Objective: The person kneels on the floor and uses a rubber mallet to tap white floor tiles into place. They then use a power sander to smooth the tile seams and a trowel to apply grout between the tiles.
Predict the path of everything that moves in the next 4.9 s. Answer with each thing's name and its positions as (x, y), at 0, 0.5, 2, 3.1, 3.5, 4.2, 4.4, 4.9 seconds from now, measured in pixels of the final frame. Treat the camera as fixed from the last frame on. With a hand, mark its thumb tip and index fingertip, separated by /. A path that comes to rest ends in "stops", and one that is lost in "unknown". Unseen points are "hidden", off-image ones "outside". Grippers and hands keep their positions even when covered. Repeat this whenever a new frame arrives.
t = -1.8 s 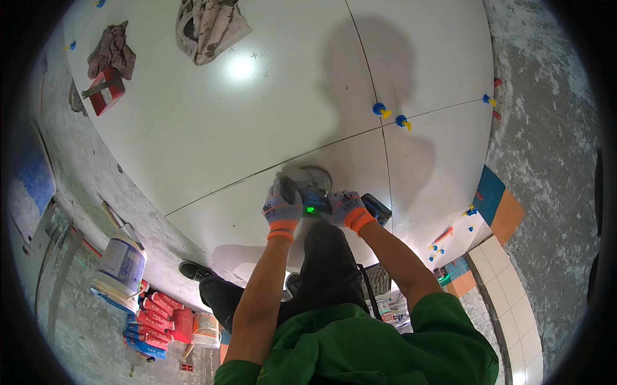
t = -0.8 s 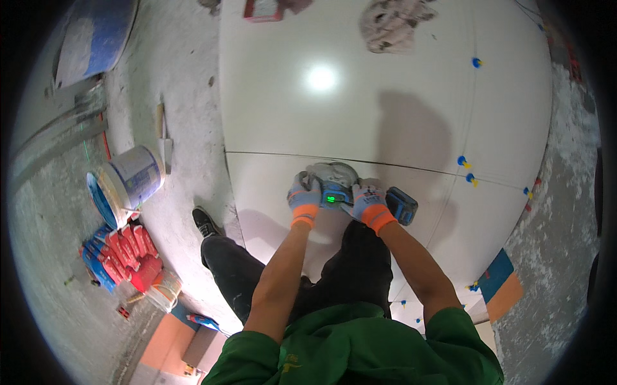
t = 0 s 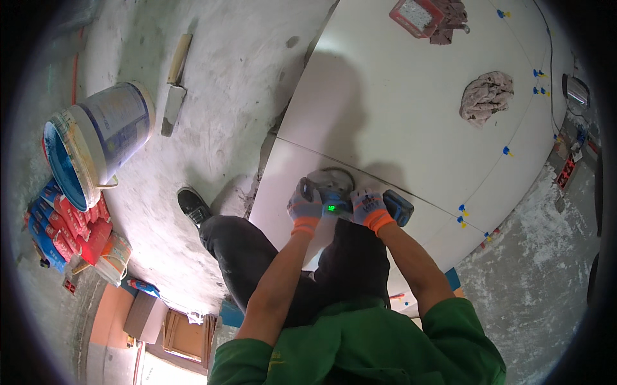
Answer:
blue and grey cordless tile vibrator (sander-like tool): (342, 200) (342, 199) (343, 203) (408, 113) (431, 134) (434, 126) (436, 125) (449, 148)
left hand: (314, 189)/(309, 181) (312, 190)/(302, 181) (310, 202)/(303, 195) (373, 84)/(372, 82) (410, 87)/(408, 94) (415, 90)/(406, 87) (412, 89)/(408, 87) (450, 103)/(442, 103)
right hand: (347, 217)/(356, 197) (347, 217)/(355, 195) (350, 218)/(355, 197) (420, 222)/(428, 224) (415, 211)/(422, 221) (377, 222)/(378, 236) (368, 215)/(372, 233) (372, 210)/(367, 222)

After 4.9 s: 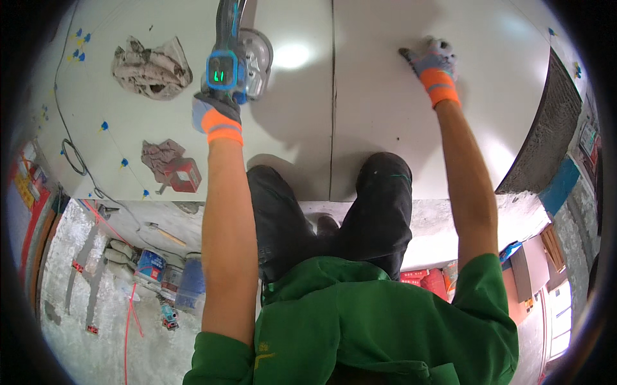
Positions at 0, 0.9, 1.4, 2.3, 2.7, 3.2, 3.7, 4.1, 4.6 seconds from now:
blue and grey cordless tile vibrator (sander-like tool): (231, 48) (240, 37) (246, 23) (402, 89) (400, 89) (395, 98) (389, 106) (384, 114) (380, 124)
left hand: (197, 93)/(208, 88) (225, 145)/(228, 132) (207, 58)/(213, 62) (388, 56)/(367, 45) (386, 60)/(362, 49) (378, 74)/(353, 61) (373, 82)/(355, 74) (374, 90)/(354, 80) (373, 99)/(353, 88)
right hand: (402, 54)/(428, 48) (330, 174)/(334, 169) (350, 133)/(357, 129) (390, 102)/(403, 89) (385, 109)/(398, 105) (379, 123)/(394, 120) (373, 130)/(389, 126) (367, 139)/(381, 133) (360, 147)/(374, 138)

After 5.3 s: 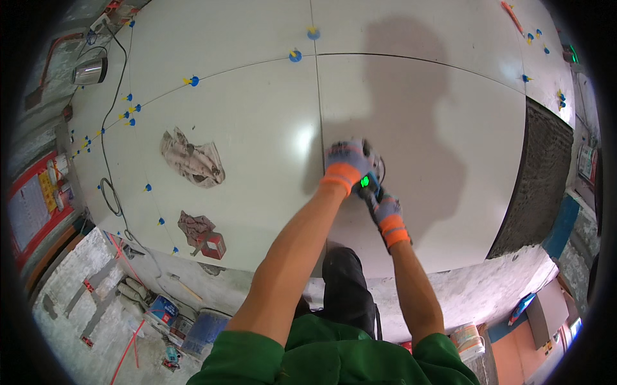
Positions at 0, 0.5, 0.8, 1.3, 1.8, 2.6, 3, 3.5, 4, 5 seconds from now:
blue and grey cordless tile vibrator (sander-like tool): (370, 183) (376, 146) (374, 149) (372, 153) (372, 154) (362, 140) (383, 187) (382, 216) (379, 215) (409, 193)
left hand: (370, 156)/(357, 150) (372, 109)/(359, 104) (368, 118)/(351, 109) (365, 123)/(350, 114) (362, 123)/(349, 117) (351, 101)/(335, 101) (375, 160)/(360, 154) (377, 194)/(361, 186) (372, 190)/(357, 183) (321, 227)/(295, 214)
right hand: (363, 194)/(375, 187) (373, 152)/(383, 154) (369, 160)/(382, 158) (367, 165)/(380, 162) (366, 165)/(381, 164) (358, 145)/(373, 139) (376, 192)/(387, 188) (379, 225)/(388, 217) (373, 224)/(387, 217) (406, 210)/(419, 199)

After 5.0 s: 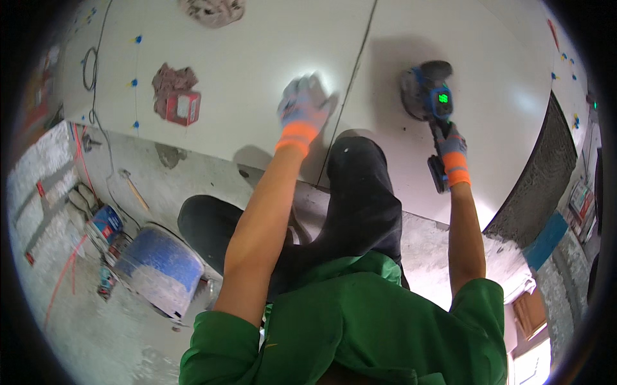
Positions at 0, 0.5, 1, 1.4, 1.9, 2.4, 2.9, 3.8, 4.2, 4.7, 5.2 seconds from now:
blue and grey cordless tile vibrator (sander-like tool): (436, 114) (447, 107) (442, 108) (442, 104) (456, 81) (467, 64) stops
left hand: (338, 102)/(311, 78) (321, 170)/(290, 145) (318, 170)/(289, 144) (316, 172)/(288, 145) (298, 101)/(287, 77) (313, 12)/outside (315, 17)/outside (264, 41)/(269, 22) (205, 47)/(209, 34) (178, 86)/(187, 67) (174, 90)/(184, 68)
right hand: (433, 126)/(444, 124) (443, 114)/(453, 118) (438, 113)/(450, 117) (436, 112)/(448, 116) (452, 86)/(463, 94) (464, 34)/(461, 29) outside (313, 187)/(317, 187) (415, 330)/(425, 316) (336, 259)/(343, 253) (302, 267)/(320, 264)

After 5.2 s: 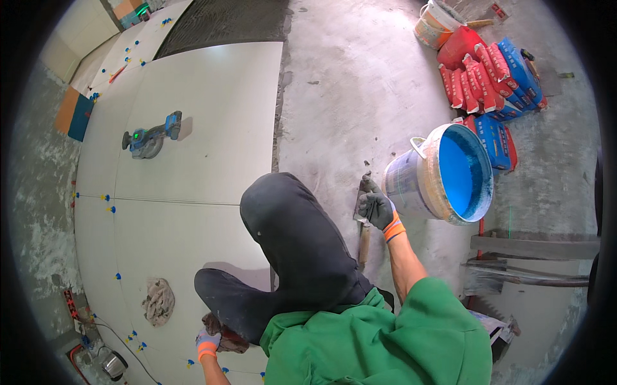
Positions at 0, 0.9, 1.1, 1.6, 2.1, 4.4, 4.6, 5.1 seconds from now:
wooden-handled trowel: (363, 223) hidden hidden (356, 208) (318, 163) (112, 197) (120, 195) (125, 191)
small red box of tile spacers: (229, 339) (238, 325) (236, 325) (220, 343) (188, 340) (192, 333) stops
left hand: (220, 334)/(208, 326) (256, 318)/(248, 312) (251, 322)/(241, 318) (237, 338)/(232, 337) (201, 338)/(198, 334) (214, 285)/(212, 298) stops
right hand: (367, 197)/(364, 178) (388, 247)/(392, 250) (380, 234)/(384, 237) (361, 220)/(363, 221) (334, 173)/(335, 170) (128, 177)/(135, 173) (136, 176)/(143, 172) (141, 171)/(148, 168)

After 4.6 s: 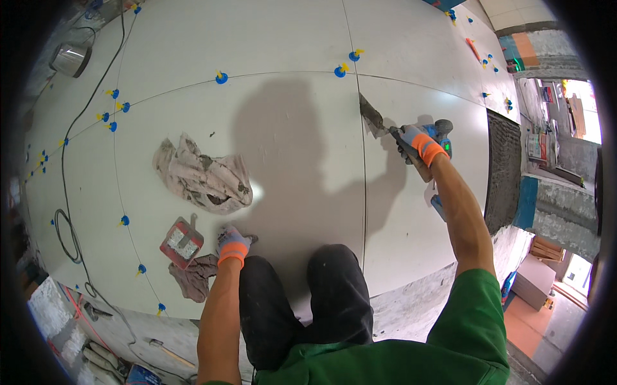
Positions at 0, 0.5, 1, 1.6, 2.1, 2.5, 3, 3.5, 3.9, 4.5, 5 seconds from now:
wooden-handled trowel: (390, 131) (394, 140) (394, 168) (403, 234) (407, 290) (402, 334) (481, 370) (435, 338) (380, 323) stops
stained light beige rag: (204, 177) (204, 177) (204, 177) (204, 177) (204, 177) (204, 177) (204, 177) (204, 177) (204, 177) (201, 171) (279, 167)
left hand: (254, 238)/(231, 226) (253, 237)/(228, 226) (254, 235)/(230, 225) (250, 236)/(230, 225) (256, 271)/(237, 254) (255, 264)/(235, 248) (247, 253)/(229, 236) (243, 252)/(227, 235) (253, 257)/(234, 239) (218, 176)/(181, 172) (251, 163)/(253, 142)
right hand: (394, 128)/(397, 140) (397, 135)/(399, 146) (400, 161)/(403, 168) (396, 211)/(399, 218) (390, 256)/(395, 266) (386, 303)/(393, 311) (477, 326)/(474, 324) (434, 304)/(432, 301) (369, 305)/(367, 306) (392, 289)/(390, 290) (415, 207)/(422, 204)

